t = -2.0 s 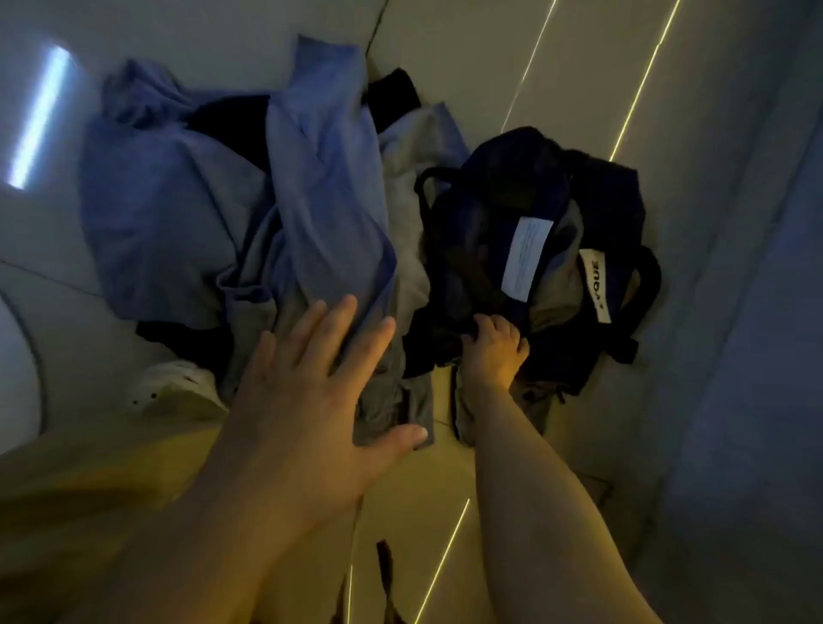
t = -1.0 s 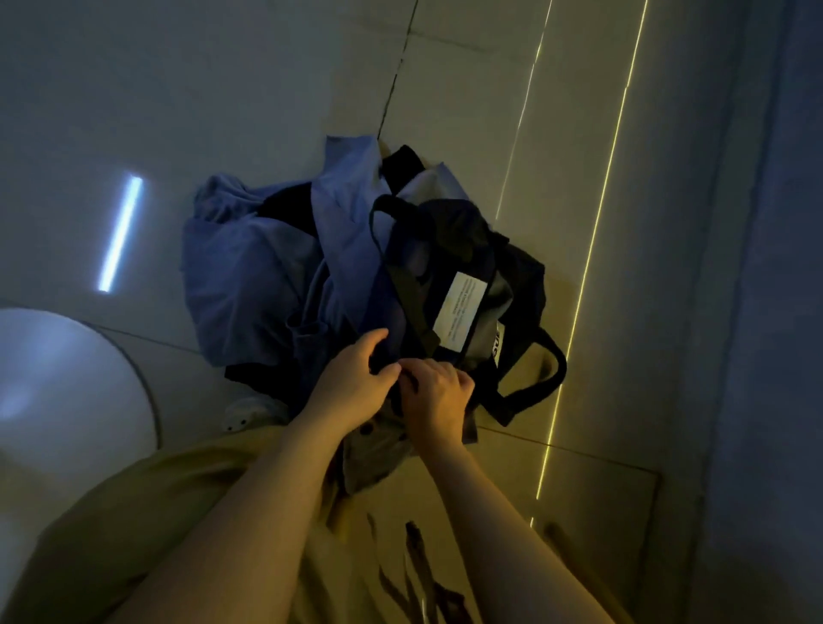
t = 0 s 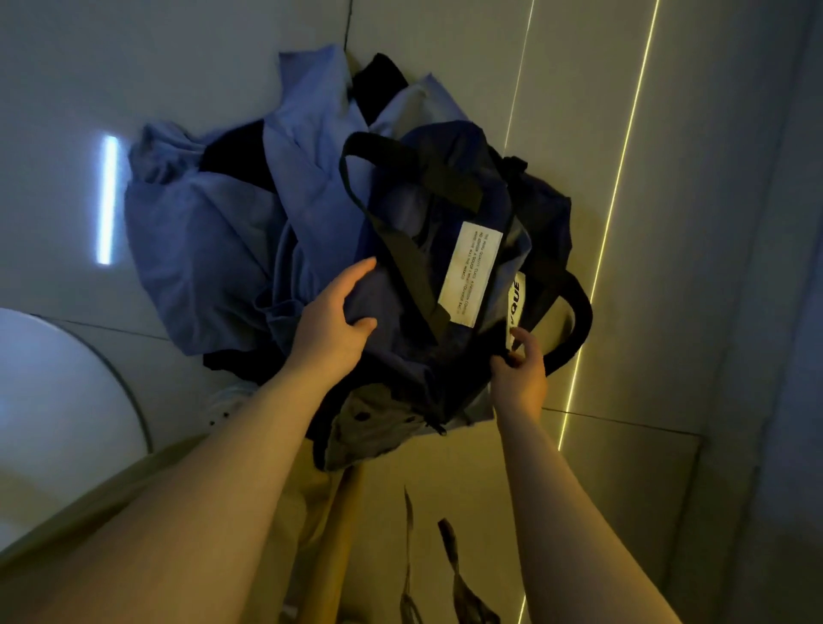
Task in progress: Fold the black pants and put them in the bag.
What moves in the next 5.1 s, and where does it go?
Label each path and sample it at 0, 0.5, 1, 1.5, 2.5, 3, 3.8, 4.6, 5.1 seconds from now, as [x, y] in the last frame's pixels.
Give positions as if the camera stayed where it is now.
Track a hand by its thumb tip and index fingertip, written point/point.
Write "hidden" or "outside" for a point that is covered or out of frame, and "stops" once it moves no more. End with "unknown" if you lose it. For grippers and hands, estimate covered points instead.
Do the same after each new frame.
navy duffel bag: [450, 283] [499, 386] hidden hidden hidden hidden hidden hidden hidden
left hand: [374, 318]/[372, 254] [359, 278]/[361, 163] unknown
right hand: [499, 358]/[515, 328] [592, 340]/[643, 281] unknown

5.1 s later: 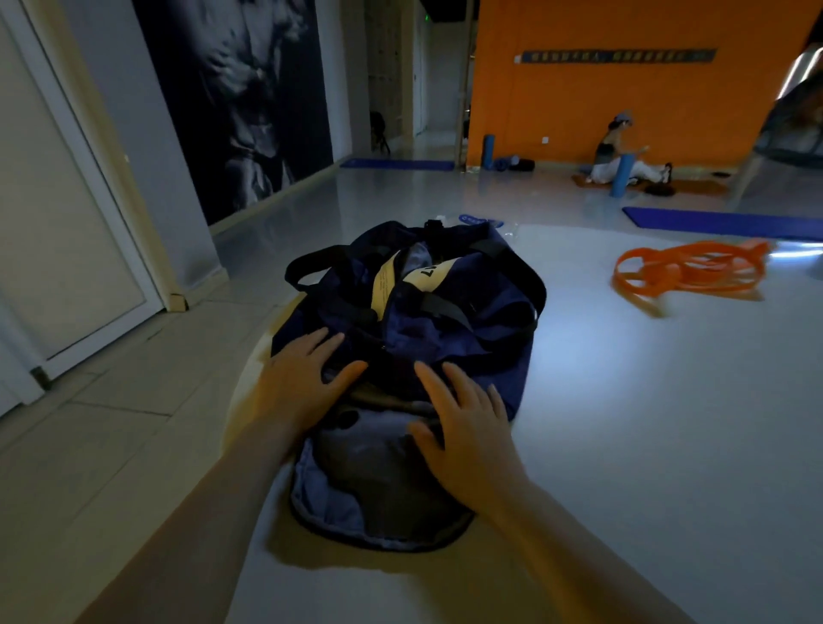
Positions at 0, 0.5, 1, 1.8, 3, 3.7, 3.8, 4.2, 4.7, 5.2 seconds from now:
navy duffel bag: [411, 335] [518, 387] stops
left hand: [362, 362]/[341, 332] outside unknown
right hand: [412, 415]/[420, 361] outside unknown

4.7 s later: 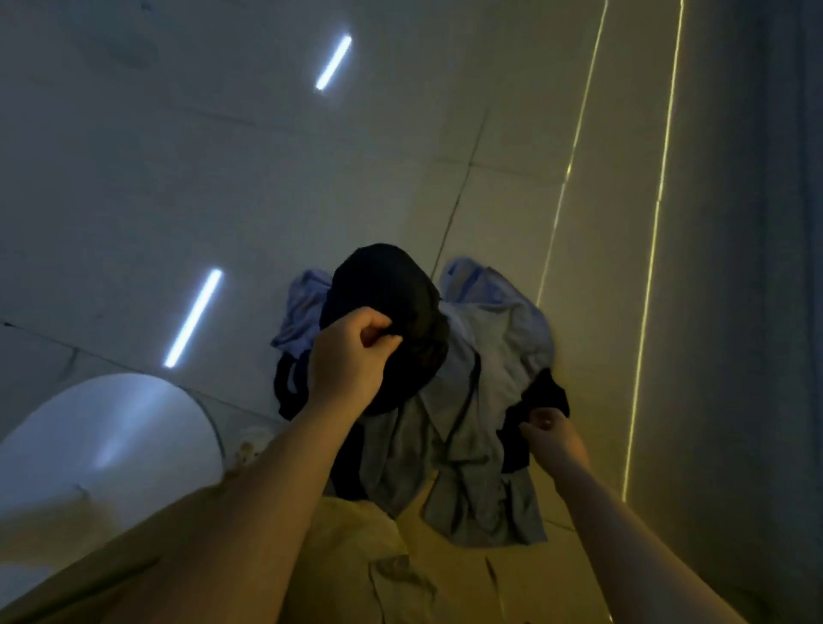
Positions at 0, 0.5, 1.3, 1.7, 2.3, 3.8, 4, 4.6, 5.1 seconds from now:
black garment: [386, 322] [402, 352] [384, 372] [364, 430] hidden hidden hidden hidden hidden
left hand: [395, 335]/[387, 325] [412, 392]/[412, 382] [347, 373]/[341, 358] [254, 316]/[246, 307] unknown
right hand: [521, 426]/[532, 416] [512, 425]/[533, 416] [522, 381]/[521, 368] [564, 268]/[557, 240] unknown

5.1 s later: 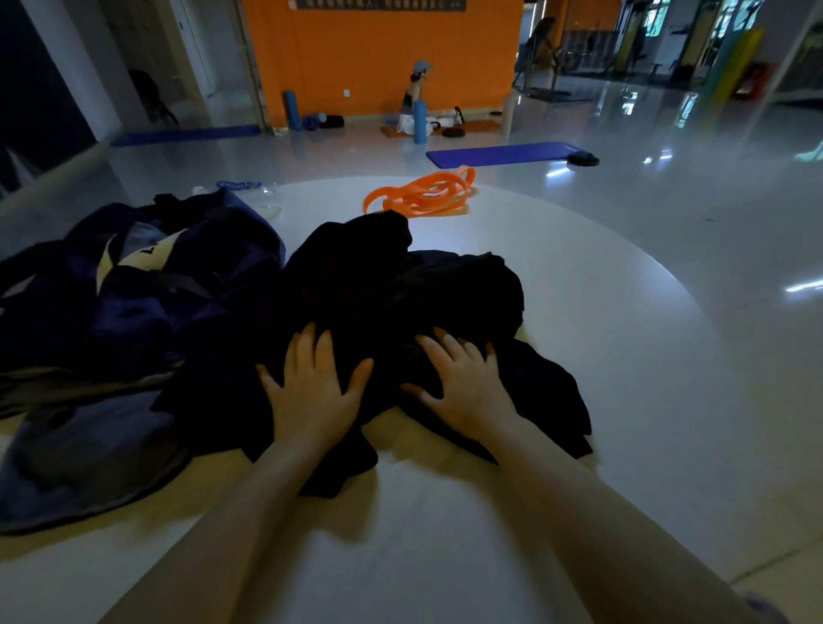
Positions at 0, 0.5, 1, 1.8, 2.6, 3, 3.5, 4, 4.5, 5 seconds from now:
black garment: [392, 335] [457, 387] hidden hidden hidden hidden hidden hidden hidden hidden
black garment with a small light stripe: hidden hidden outside outside outside outside outside [748, 611] [806, 589] outside
light blue garment: outside outside outside [711, 602] outside [676, 620] [630, 606] [618, 610] [635, 619] [617, 571]
left hand: [370, 352]/[325, 327] [748, 509]/[726, 506] outside [635, 604]/[626, 580] outside [631, 580]/[620, 558] [630, 597]/[620, 553] [626, 591]/[612, 554] [678, 577]/[669, 547] [768, 622]/[756, 587]
right hand: [404, 379]/[418, 329] [805, 544]/[789, 518] outside outside outside outside outside [764, 618]/[765, 618] outside outside

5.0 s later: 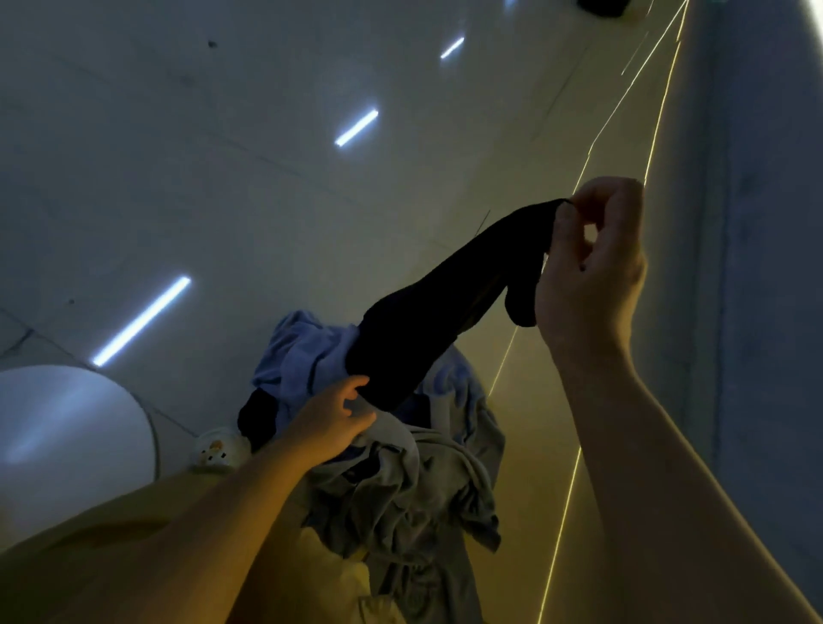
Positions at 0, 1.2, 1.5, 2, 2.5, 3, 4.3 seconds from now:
black garment with a small light stripe: [444, 302] [395, 446] [397, 424] [408, 430] [409, 429] [409, 479] hidden
left hand: [372, 408]/[367, 372] [269, 428]/[266, 428] [248, 427]/[238, 425] [265, 403]/[255, 402] [250, 405]/[253, 411] [264, 381]/[261, 385] unknown
right hand: [569, 210]/[571, 201] [425, 350]/[428, 351] [356, 396]/[357, 398] [347, 395]/[349, 397] [365, 411]/[365, 409] [444, 435]/[437, 423] unknown

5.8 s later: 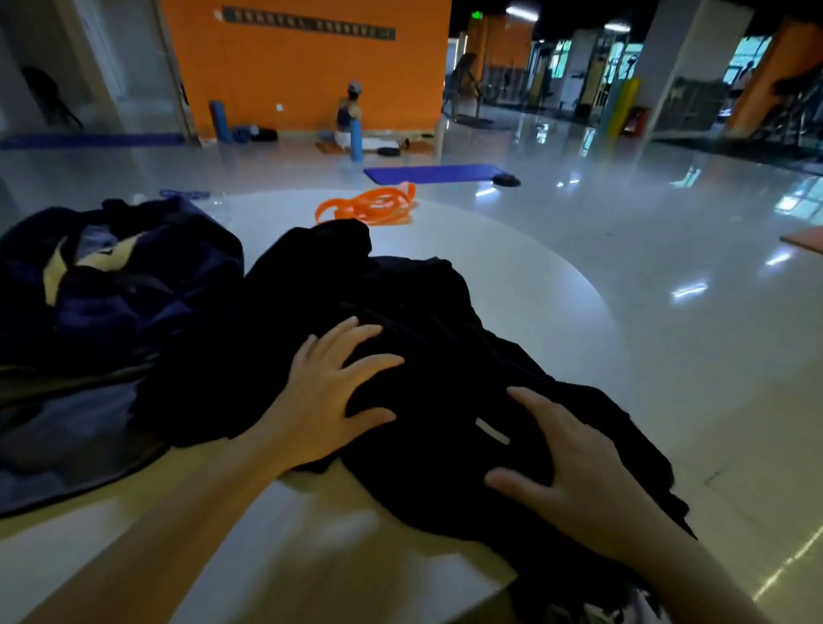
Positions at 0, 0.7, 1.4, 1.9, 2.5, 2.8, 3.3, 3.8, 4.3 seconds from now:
black garment with a small light stripe: [476, 418] [529, 387] [377, 267] [386, 267] [412, 299] [409, 277] [397, 263] [421, 260] [399, 249]
left hand: [396, 411]/[398, 363] [416, 272]/[421, 217] [323, 189]/[312, 157] [340, 261]/[324, 247] [346, 296]/[320, 282] [331, 272]/[305, 260] [330, 268]/[305, 252] [443, 292]/[426, 266] [434, 268]/[423, 245]
right hand: [485, 476]/[497, 392] [569, 357]/[536, 326] [404, 207]/[402, 187] [413, 278]/[415, 258] [458, 333]/[463, 305] [453, 284]/[466, 261] [439, 263]/[440, 233] [471, 296]/[483, 267] [461, 277]/[467, 254]

